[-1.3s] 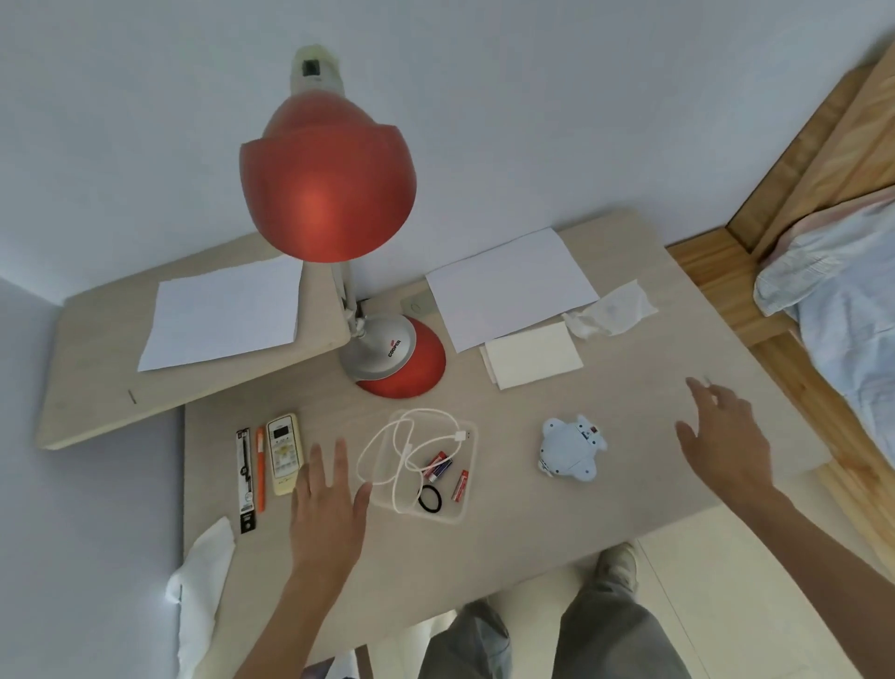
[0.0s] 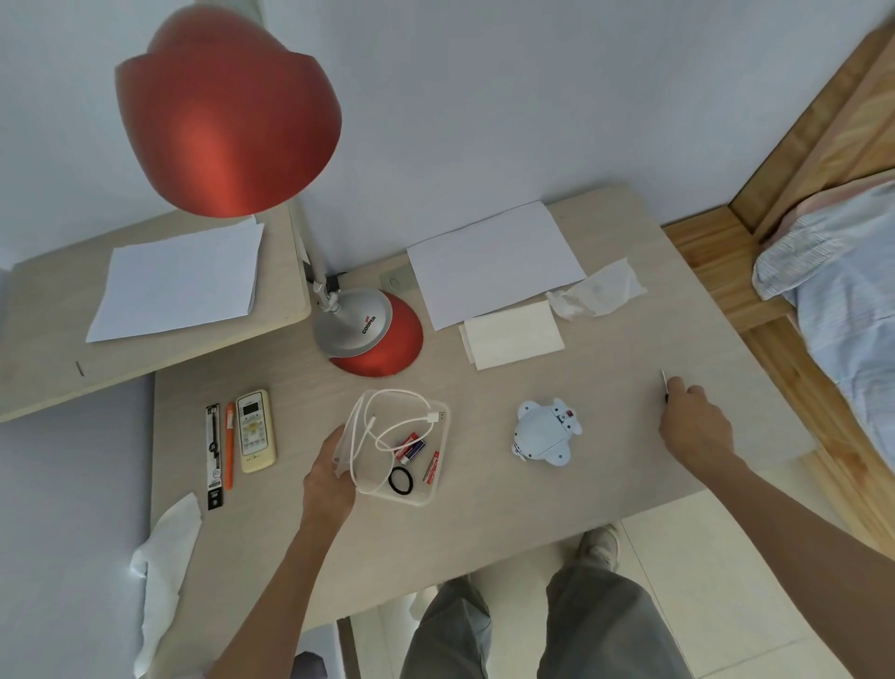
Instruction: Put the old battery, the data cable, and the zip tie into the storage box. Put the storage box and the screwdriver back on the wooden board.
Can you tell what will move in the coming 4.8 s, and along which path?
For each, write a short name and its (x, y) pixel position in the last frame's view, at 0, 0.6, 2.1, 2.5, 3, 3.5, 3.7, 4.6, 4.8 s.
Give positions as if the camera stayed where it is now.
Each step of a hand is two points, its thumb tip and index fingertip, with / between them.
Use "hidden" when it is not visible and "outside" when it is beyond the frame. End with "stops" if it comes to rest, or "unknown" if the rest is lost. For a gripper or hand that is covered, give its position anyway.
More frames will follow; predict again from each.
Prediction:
clear plastic storage box with cable and batteries: (396, 448) (395, 444) outside hidden hidden hidden hidden hidden hidden
small black-handled screwdriver: (667, 393) (655, 417) hidden hidden hidden hidden hidden hidden hidden
left hand: (355, 458)/(348, 423) (350, 465)/(353, 428) outside unknown
right hand: (679, 406)/(678, 402) (659, 412)/(668, 401) unknown

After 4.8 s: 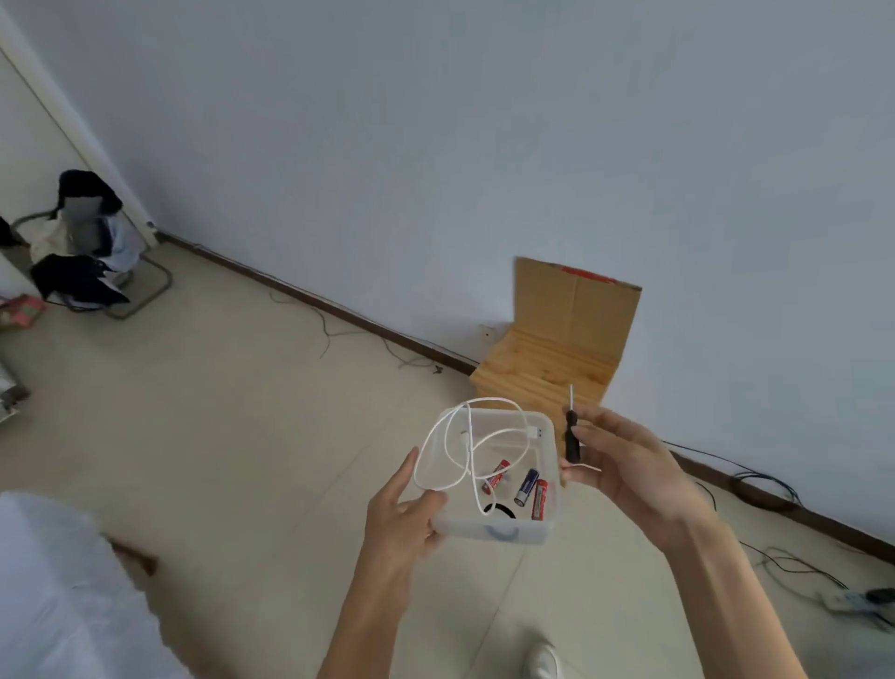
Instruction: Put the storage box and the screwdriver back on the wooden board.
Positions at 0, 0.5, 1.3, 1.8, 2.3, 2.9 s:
clear plastic storage box with cable and batteries: (489, 473) (489, 326) (533, 281) (540, 312) (535, 343) (534, 354)
small black-handled screwdriver: (572, 431) (547, 300) (576, 300) (579, 345) (569, 376) (568, 382)
left hand: (444, 494)/(422, 447) (453, 329)/(443, 305) (512, 280)/(509, 265) (531, 313)/(527, 304) (522, 347)/(522, 334) (518, 362)/(519, 352)
right hand: (575, 435)/(561, 421) (549, 300)/(544, 294) (578, 300)/(579, 296) (580, 345)/(585, 341) (569, 379)/(572, 377) (566, 384)/(572, 384)

